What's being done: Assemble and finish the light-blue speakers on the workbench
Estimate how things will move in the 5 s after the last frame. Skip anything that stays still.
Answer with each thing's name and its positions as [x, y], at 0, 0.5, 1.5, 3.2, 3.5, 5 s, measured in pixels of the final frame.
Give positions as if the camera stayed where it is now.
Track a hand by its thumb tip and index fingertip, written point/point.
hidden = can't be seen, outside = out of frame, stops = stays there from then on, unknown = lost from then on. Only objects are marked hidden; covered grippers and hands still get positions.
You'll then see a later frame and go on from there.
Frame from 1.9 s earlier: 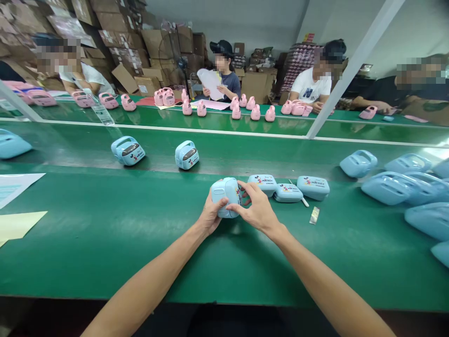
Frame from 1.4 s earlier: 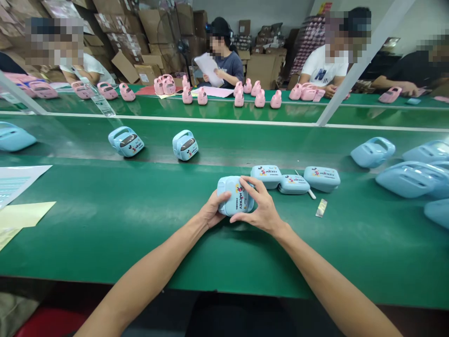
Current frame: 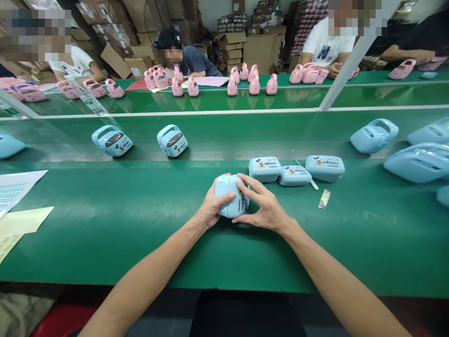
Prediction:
light-blue Mickey speaker: [232, 196] [228, 197] [235, 184] [196, 134] [178, 138] [178, 138]
light-blue speaker body with handle: [373, 137] [373, 137] [373, 137] hidden [349, 125] [202, 173]
light-blue Mickey front cover: [265, 166] [265, 166] [265, 166] [265, 166] [265, 166] [258, 151]
left hand: [237, 193]/[230, 176] [240, 194]/[229, 177] [231, 205]/[221, 171] [196, 146]/[179, 136] [185, 155]/[177, 145] [207, 167]/[205, 161]
right hand: [233, 224]/[232, 182] [235, 222]/[235, 183] [241, 195]/[244, 169] unknown

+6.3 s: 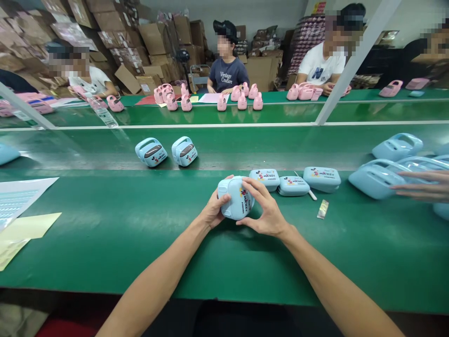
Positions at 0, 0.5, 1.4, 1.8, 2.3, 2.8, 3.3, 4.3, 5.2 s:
light-blue Mickey front cover: [243, 198] [244, 200] [228, 200] [228, 196] [245, 199] [244, 202] [232, 199] [246, 202] [243, 202]
left hand: [231, 195]/[234, 177] [232, 194]/[237, 182] [218, 194]/[233, 185] [215, 184]/[237, 185] [235, 190]/[238, 183] [237, 206]/[235, 179] [225, 191]/[242, 186] [244, 200]/[234, 182] [244, 196]/[234, 185]
right hand: [234, 222]/[241, 182] [234, 225]/[242, 182] [236, 223]/[239, 191] [240, 221]/[242, 184] [239, 223]/[242, 181] [238, 224]/[242, 186] [240, 224]/[253, 174] [237, 226]/[241, 187] [233, 228]/[238, 185]

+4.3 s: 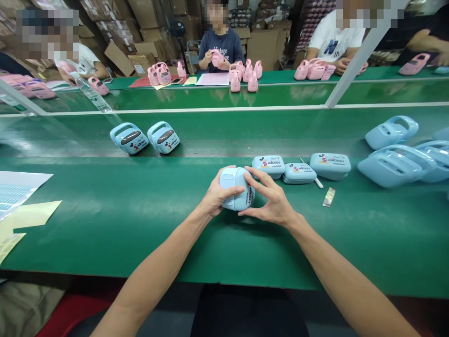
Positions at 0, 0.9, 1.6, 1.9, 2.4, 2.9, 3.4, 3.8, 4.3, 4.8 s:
light-blue speaker body with handle: [235, 188] [233, 189] [240, 179] [240, 181] [241, 178] [243, 179] [273, 203] [276, 205] stops
light-blue Mickey front cover: [248, 190] [245, 191] [238, 187] [238, 189] [238, 189] [243, 191] [275, 214] [280, 216] stops
small flat yellowish blade tool: [329, 197] [329, 197] [329, 197] [329, 197] [329, 197] [329, 197] [334, 190] [352, 190] [286, 226] [283, 226]
left hand: [246, 188]/[236, 169] [246, 184]/[235, 173] [242, 196]/[231, 160] [241, 190]/[232, 164] [226, 175]/[231, 171] [242, 193]/[238, 168] [272, 224]/[268, 192] [275, 227]/[274, 191] [277, 228]/[276, 191] [278, 229]/[277, 192]
right hand: [238, 215]/[243, 174] [234, 216]/[240, 172] [249, 192]/[253, 164] [248, 194]/[254, 171] [244, 195]/[250, 164] [252, 197]/[249, 167] [332, 192]/[333, 187] [339, 191]/[341, 198] [277, 222]/[275, 226] [277, 221]/[273, 225]

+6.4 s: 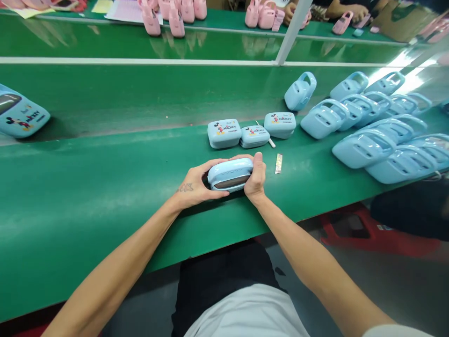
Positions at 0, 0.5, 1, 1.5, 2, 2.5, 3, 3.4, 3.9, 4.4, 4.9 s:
light-blue speaker body with handle: [231, 175] [217, 174] [218, 174] [220, 175] [219, 176] [221, 176] [223, 177] [224, 176] [224, 177] [227, 173] [228, 167]
light-blue Mickey front cover: [232, 185] [218, 187] [217, 186] [223, 186] [226, 188] [229, 186] [231, 187] [231, 186] [232, 187] [230, 182] [229, 178]
small flat yellowish blade tool: [279, 164] [279, 164] [279, 164] [279, 164] [279, 164] [278, 162] [252, 180] [248, 178] [260, 168] [272, 164] [272, 164]
left hand: [231, 196]/[229, 163] [212, 190]/[215, 157] [211, 194]/[209, 148] [225, 194]/[218, 162] [225, 193]/[212, 165] [228, 192]/[220, 162] [229, 194]/[223, 164] [229, 194]/[223, 164] [229, 193]/[222, 164] [234, 191]/[234, 166] [235, 192]/[222, 151]
right hand: [259, 153]/[232, 167] [229, 192]/[229, 154] [223, 194]/[230, 152] [223, 193]/[223, 158] [261, 160]/[263, 146] [279, 166]/[279, 162] [240, 182]/[240, 183] [238, 179]/[235, 186] [247, 171]/[251, 167] [249, 189]/[255, 146] [238, 189]/[236, 158]

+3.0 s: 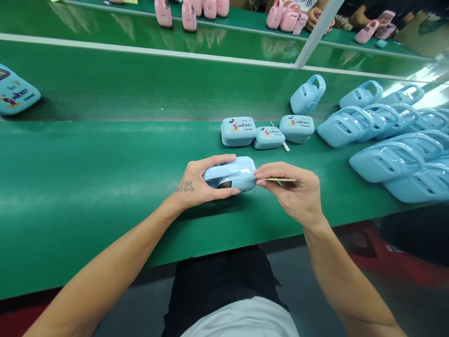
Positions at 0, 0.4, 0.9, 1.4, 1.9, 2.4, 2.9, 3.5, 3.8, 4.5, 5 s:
light-blue speaker body with handle: [232, 175] [230, 174] [230, 175] [243, 174] [249, 173] [244, 169] [244, 173] [122, 73] [100, 80] stops
light-blue speaker body with handle: [307, 95] [307, 95] [307, 95] [307, 95] [307, 95] [307, 95] [307, 95] [307, 95] [297, 75] [179, 127] [167, 137]
light-blue Mickey front cover: [239, 186] [237, 185] [238, 186] [245, 184] [249, 185] [244, 181] [245, 184] [132, 79] [109, 88] stops
light-blue Mickey front cover: [239, 129] [239, 129] [239, 129] [239, 129] [239, 129] [239, 129] [239, 129] [239, 129] [239, 129] [239, 129] [230, 132]
small flat yellowish blade tool: [276, 180] [270, 178] [281, 168] [286, 168] stops
left hand: [240, 193]/[236, 161] [240, 193]/[236, 161] [240, 192]/[235, 161] [246, 190]/[248, 164] [246, 192]/[235, 148] [244, 186]/[236, 157] [243, 195]/[232, 149] [146, 97]/[110, 83] [130, 90]/[86, 71] [141, 109]/[188, 121] [139, 122]/[171, 125]
right hand: [255, 181]/[256, 183] [254, 178]/[249, 185] [263, 170]/[267, 166] [260, 190]/[272, 145] [249, 190]/[248, 157] [271, 147]/[239, 155] [270, 147]/[239, 155] [306, 102]/[298, 87] [293, 83]/[286, 87] [214, 123]/[213, 106] [229, 144]/[224, 125]

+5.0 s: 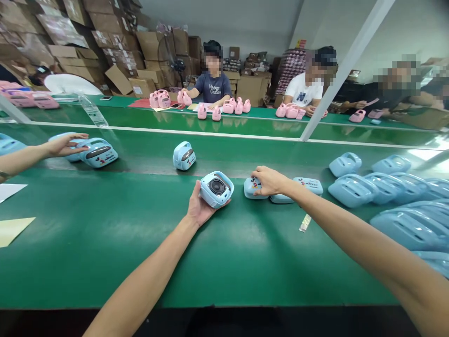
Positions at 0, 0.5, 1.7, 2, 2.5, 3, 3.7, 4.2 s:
light-blue speaker body with handle: [217, 189] [216, 194] [233, 205] [234, 205] [237, 209] stops
light-blue Mickey front cover: [255, 186] [249, 193] [235, 205] [237, 205] [231, 210] [240, 211] stops
left hand: [199, 178]/[215, 179] [208, 183]/[213, 181] [227, 201]/[231, 196] [229, 201]/[231, 195] [221, 208]/[234, 195] [233, 216]/[230, 191] [240, 208]/[230, 192] [243, 210]/[230, 193]
right hand: [254, 195]/[250, 180] [252, 183]/[242, 181] [230, 231]/[239, 190] [232, 227]/[238, 191] [232, 235]/[246, 192] [232, 235]/[238, 200] [231, 239]/[238, 196] [235, 239]/[237, 198]

